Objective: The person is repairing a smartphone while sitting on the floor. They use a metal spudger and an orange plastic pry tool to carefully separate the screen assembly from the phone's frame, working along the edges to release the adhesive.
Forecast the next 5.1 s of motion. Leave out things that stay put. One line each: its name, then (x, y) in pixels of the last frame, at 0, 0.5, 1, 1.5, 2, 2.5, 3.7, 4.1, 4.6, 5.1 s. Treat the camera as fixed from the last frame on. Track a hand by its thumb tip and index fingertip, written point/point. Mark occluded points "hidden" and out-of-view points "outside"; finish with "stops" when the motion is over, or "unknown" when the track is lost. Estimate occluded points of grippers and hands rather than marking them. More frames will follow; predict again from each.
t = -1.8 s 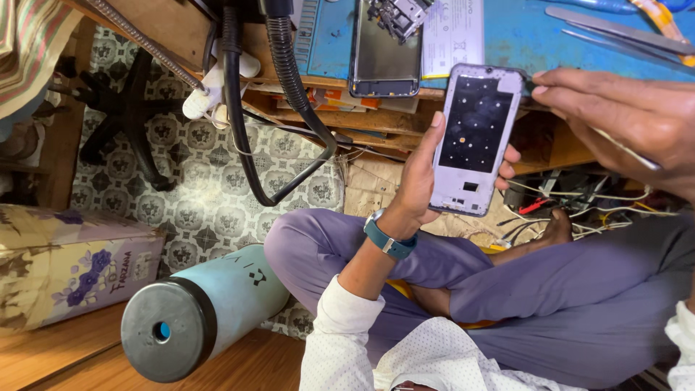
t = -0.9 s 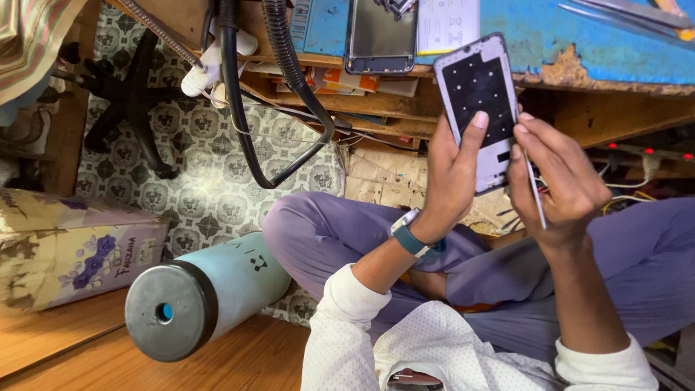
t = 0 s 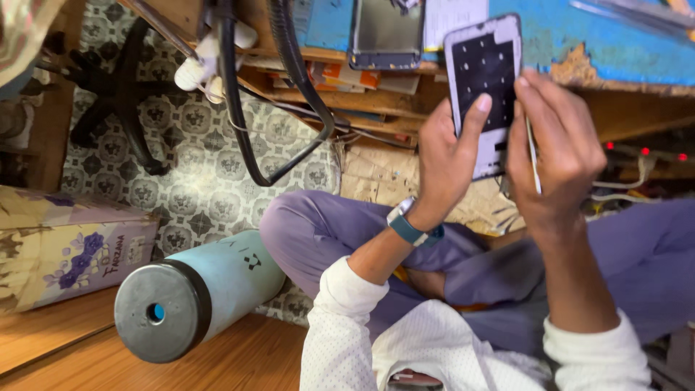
thin metal spudger: (531, 141) (515, 174) (535, 183) (535, 188) (551, 168) (528, 134) (548, 93) (574, 74) (592, 75) (566, 88)
left hand: (485, 101)/(492, 104) (483, 99)/(493, 101) (484, 93)/(496, 103) (485, 91)/(503, 95) (484, 93)/(495, 96) (481, 98)/(487, 95) (482, 97)/(485, 94) (480, 99)/(488, 89) (486, 100)/(494, 94) (483, 96)/(489, 103)
right hand: (525, 108)/(524, 87) (514, 149)/(512, 127) (532, 154)/(532, 136) (528, 157)/(528, 143) (546, 135)/(546, 118) (521, 96)/(522, 75) (532, 59)/(519, 38) (537, 45)/(526, 32) (552, 45)/(534, 28) (551, 53)/(538, 40)

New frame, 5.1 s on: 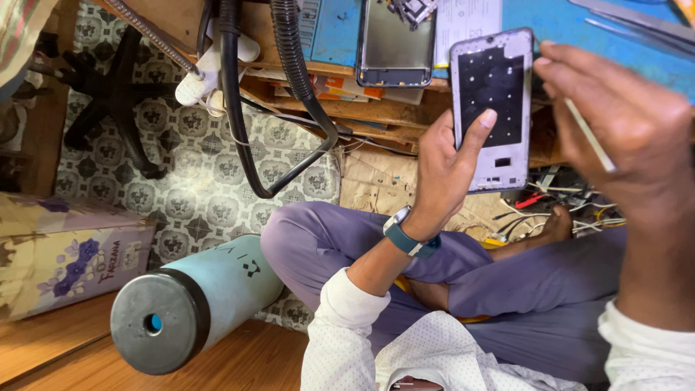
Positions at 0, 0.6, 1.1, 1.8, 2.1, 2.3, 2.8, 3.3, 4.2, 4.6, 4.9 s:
lavender smartphone frame with black panel: (492, 110) (491, 114) (496, 116) (490, 117) (493, 115) (494, 114) (487, 115) (488, 116) (483, 131) (482, 133) (482, 126)
thin metal spudger: (576, 114) (582, 134) (535, 142) (530, 138) (557, 129) (564, 126) (532, 210) (534, 211) (586, 196) (574, 186) (568, 181)
left hand: (490, 116)/(495, 122) (490, 120)/(494, 123) (495, 122)/(498, 115) (492, 123)/(493, 128) (491, 123)/(492, 126) (492, 121)/(493, 125) (487, 120)/(491, 117) (487, 123)/(492, 122) (494, 142)/(468, 95) stops
right hand: (561, 80)/(549, 67) (563, 88)/(553, 69) (531, 97)/(528, 74) (529, 109)/(523, 79) (553, 97)/(544, 72) (546, 98)/(540, 76) (532, 170)/(523, 149) (526, 174)/(519, 152) (574, 154)/(583, 133) (567, 144)/(571, 122) (566, 146)/(569, 129)

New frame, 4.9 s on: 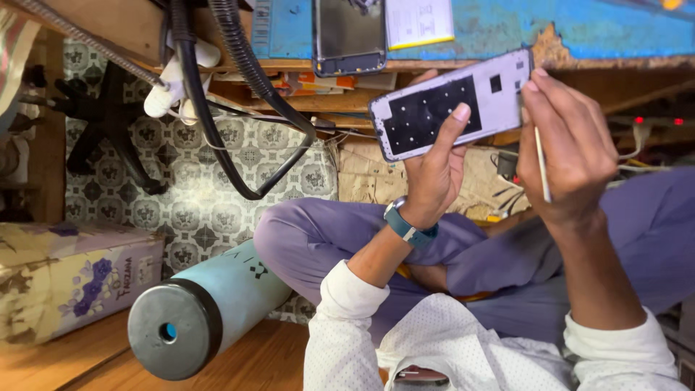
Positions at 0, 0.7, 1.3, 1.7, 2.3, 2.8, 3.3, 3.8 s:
thin metal spudger: (540, 149) (552, 171) (615, 103) (601, 122) (623, 94) (626, 90) (610, 102) (606, 109)
left hand: (462, 121)/(436, 81) (461, 117)/(438, 82) (460, 117)/(437, 77) (455, 113)/(439, 81) (450, 107)/(433, 78) (451, 106)/(430, 78) stops
right hand: (535, 114)/(534, 96) (538, 130)/(539, 112) (560, 76)/(547, 60) (562, 99)/(548, 79) (579, 90)/(560, 71) (582, 85)/(567, 72) (561, 95)/(535, 80) (565, 96)/(551, 80)

